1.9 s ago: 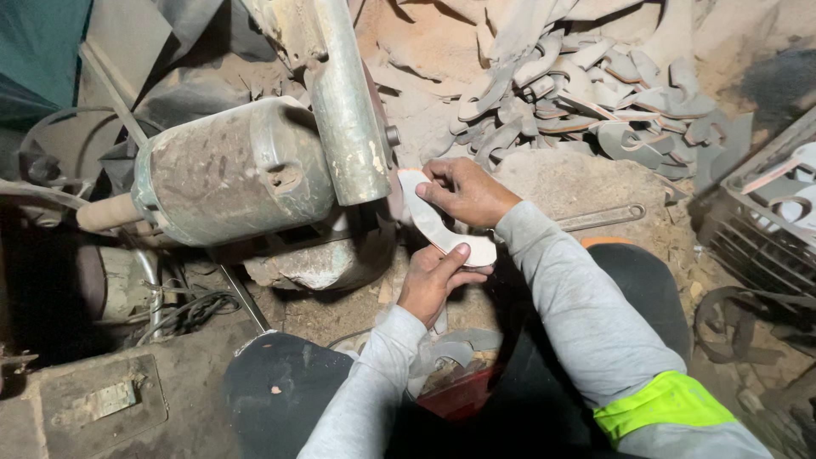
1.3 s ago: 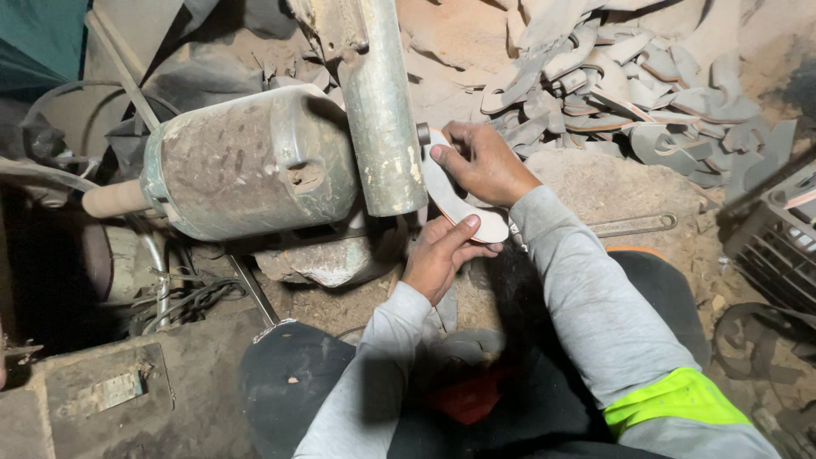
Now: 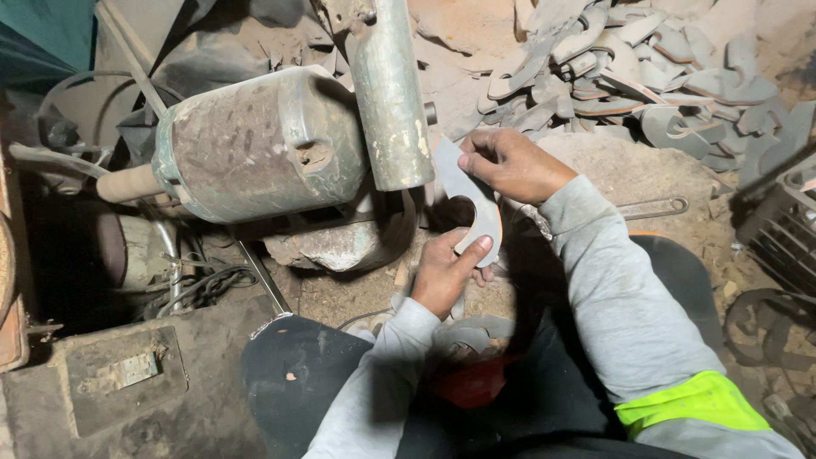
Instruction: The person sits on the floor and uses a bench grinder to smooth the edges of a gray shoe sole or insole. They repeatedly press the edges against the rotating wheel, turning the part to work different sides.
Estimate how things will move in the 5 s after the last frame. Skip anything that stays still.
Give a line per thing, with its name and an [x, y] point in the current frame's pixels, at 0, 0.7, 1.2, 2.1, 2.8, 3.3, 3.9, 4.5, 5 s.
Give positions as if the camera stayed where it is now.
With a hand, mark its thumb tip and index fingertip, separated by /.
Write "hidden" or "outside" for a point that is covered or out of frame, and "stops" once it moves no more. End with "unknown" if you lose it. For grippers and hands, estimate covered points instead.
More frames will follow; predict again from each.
curved gray sole piece with orange-striped edge: [473, 195] [460, 182] [498, 216] [471, 186] [446, 195] [470, 199] [484, 204] [470, 194] [464, 187]
left hand: [488, 241]/[494, 242] [455, 218]/[467, 214] [526, 249]/[534, 247] [530, 218]/[528, 236] [442, 231]/[445, 225] [467, 243]/[447, 216] [528, 230]/[538, 231] [533, 220]/[527, 245] [527, 213]/[532, 225]
right hand: [462, 162]/[464, 168] [447, 138]/[457, 144] [473, 188]/[478, 189] [444, 164]/[464, 166] [456, 176]/[450, 162] [472, 177]/[494, 180] [468, 174]/[477, 180] [453, 173]/[461, 172] [447, 163]/[461, 164]

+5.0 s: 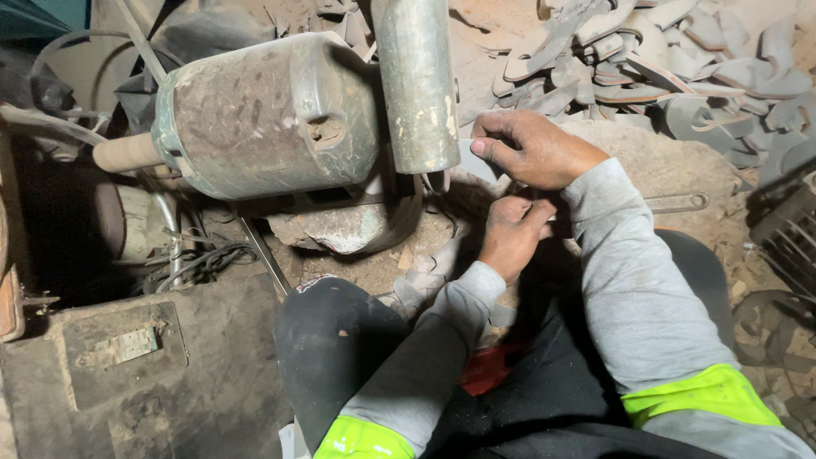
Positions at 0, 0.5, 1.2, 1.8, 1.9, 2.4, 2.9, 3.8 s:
curved gray sole piece with orange-striped edge: [487, 173] [478, 167] [481, 160] [500, 196] [501, 184] [492, 173] [498, 174] [482, 162]
left hand: [552, 204]/[556, 217] [497, 204]/[503, 205] [483, 201]/[491, 194] [513, 238]/[515, 226] [522, 227]/[527, 219] [505, 215]/[512, 208] [554, 212]/[545, 233] [526, 200]/[527, 210]
right hand: [473, 147]/[486, 149] [469, 129]/[479, 133] [474, 123]/[482, 120] [495, 170]/[503, 169] [487, 154]/[502, 151] [482, 137]/[489, 134] [489, 156]/[498, 152] [475, 128]/[484, 119]

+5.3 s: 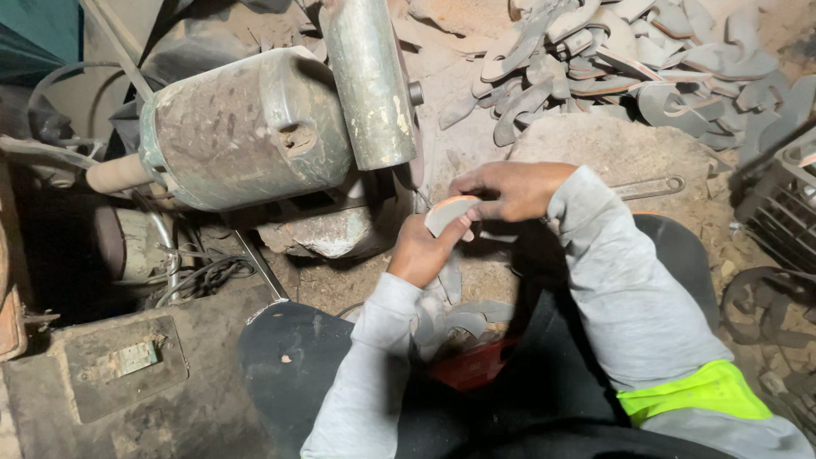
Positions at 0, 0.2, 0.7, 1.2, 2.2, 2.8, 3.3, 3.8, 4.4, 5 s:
curved gray sole piece with orange-striped edge: [455, 213] [482, 226] [477, 180] [471, 176] [469, 180] [473, 184] [470, 180] [471, 187] [464, 190] [467, 176]
left hand: [466, 218]/[470, 209] [469, 228]/[476, 236] [510, 215]/[517, 223] [505, 213]/[511, 216] [503, 206]/[513, 214] [506, 217]/[514, 224] [507, 212]/[514, 215] [508, 217]/[510, 228] [493, 221]/[485, 224] [508, 207]/[509, 217]
right hand: [465, 219]/[448, 196] [467, 210]/[451, 199] [432, 140]/[437, 148] [427, 137]/[428, 123] [425, 126]/[443, 131] [435, 143]/[448, 152] [434, 132]/[450, 140] [428, 140]/[443, 145] [446, 157]/[436, 153] [433, 127]/[446, 133]

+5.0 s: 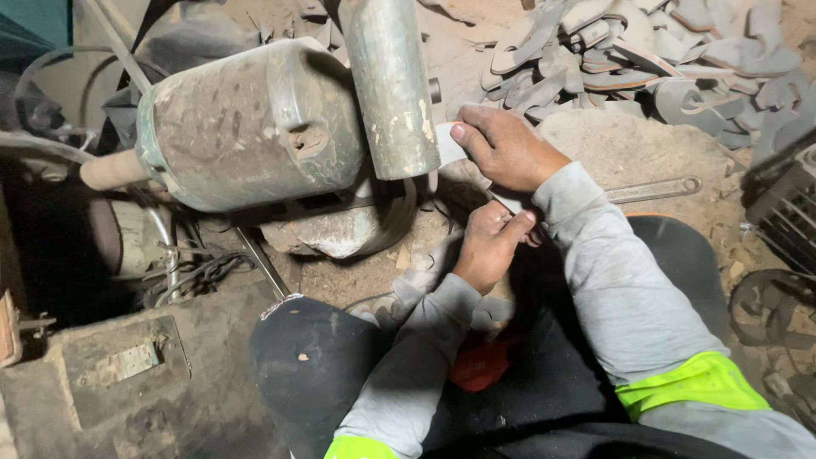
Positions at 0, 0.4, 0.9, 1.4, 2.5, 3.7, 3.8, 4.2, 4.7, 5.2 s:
curved gray sole piece with orange-striped edge: [490, 182] [492, 189] [490, 191] [493, 183] [500, 194] [507, 132] [501, 136] [455, 150] [449, 130] [498, 205]
left hand: [532, 215]/[532, 225] [534, 224]/[533, 230] [536, 229]/[538, 232] [533, 218]/[535, 219] [538, 222]/[535, 213] [544, 152]/[562, 129] [530, 165]/[540, 146] [496, 205]/[490, 211] [471, 195]/[467, 200] [579, 220]/[580, 233]
right hand: [456, 130]/[469, 136] [456, 135]/[470, 141] [456, 146]/[470, 155] [455, 128]/[467, 134] [487, 180]/[500, 172] [459, 129]/[481, 125] [459, 127]/[482, 125] [456, 139]/[471, 133] [449, 116]/[462, 114] [495, 198]/[514, 197]

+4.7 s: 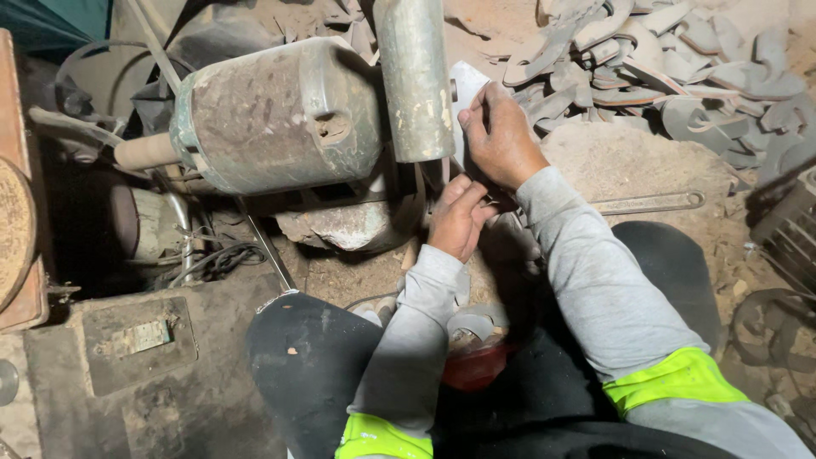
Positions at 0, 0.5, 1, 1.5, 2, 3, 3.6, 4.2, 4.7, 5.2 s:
curved gray sole piece with orange-striped edge: [464, 125] [506, 197] [491, 158] [468, 144] [467, 136] [503, 179] [498, 179] [495, 162] [482, 153] [463, 141]
left hand: [481, 187]/[477, 191] [582, 215]/[582, 228] [521, 197]/[527, 199] [494, 178]/[504, 185] [492, 175]/[500, 176] [473, 219]/[473, 194] [531, 209]/[535, 211] [564, 215]/[564, 207] [545, 194]/[552, 192] [493, 196]/[480, 211]
right hand: [465, 111]/[477, 110] [503, 188]/[521, 188] [488, 142]/[496, 148] [466, 123]/[477, 128] [467, 119]/[479, 121] [525, 177]/[512, 163] [505, 152]/[513, 155] [483, 139]/[493, 127] [474, 126]/[488, 117] [465, 113]/[478, 118]

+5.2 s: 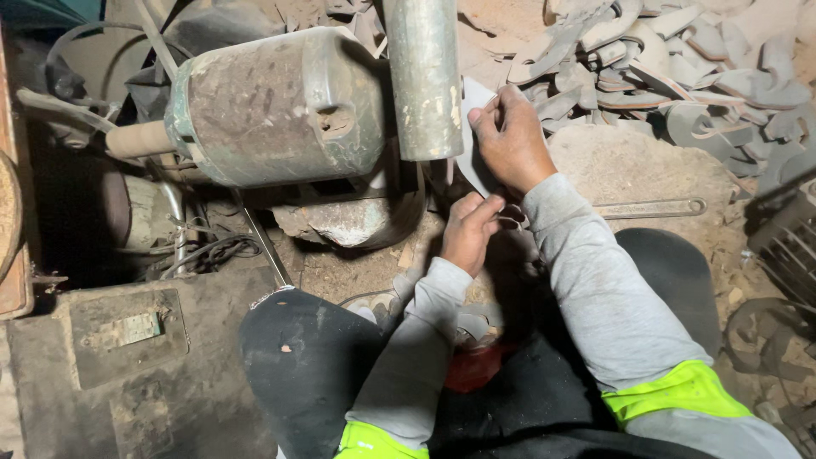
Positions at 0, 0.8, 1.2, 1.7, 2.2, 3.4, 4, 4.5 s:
curved gray sole piece with orange-striped edge: [469, 140] [518, 205] [524, 257] [509, 190] [480, 159] [498, 225] [526, 184] [480, 149]
left hand: [498, 197]/[484, 213] [526, 261]/[528, 263] [498, 278]/[488, 268] [528, 242]/[523, 222] [496, 187]/[507, 196] [460, 238]/[473, 250] [490, 237]/[476, 218] [478, 200]/[470, 185]
right hand: [473, 111]/[486, 117] [540, 186]/[527, 173] [538, 219]/[533, 231] [508, 160]/[518, 166] [475, 125]/[488, 131] [545, 207]/[544, 207] [520, 178]/[523, 171] [492, 168]/[497, 147]

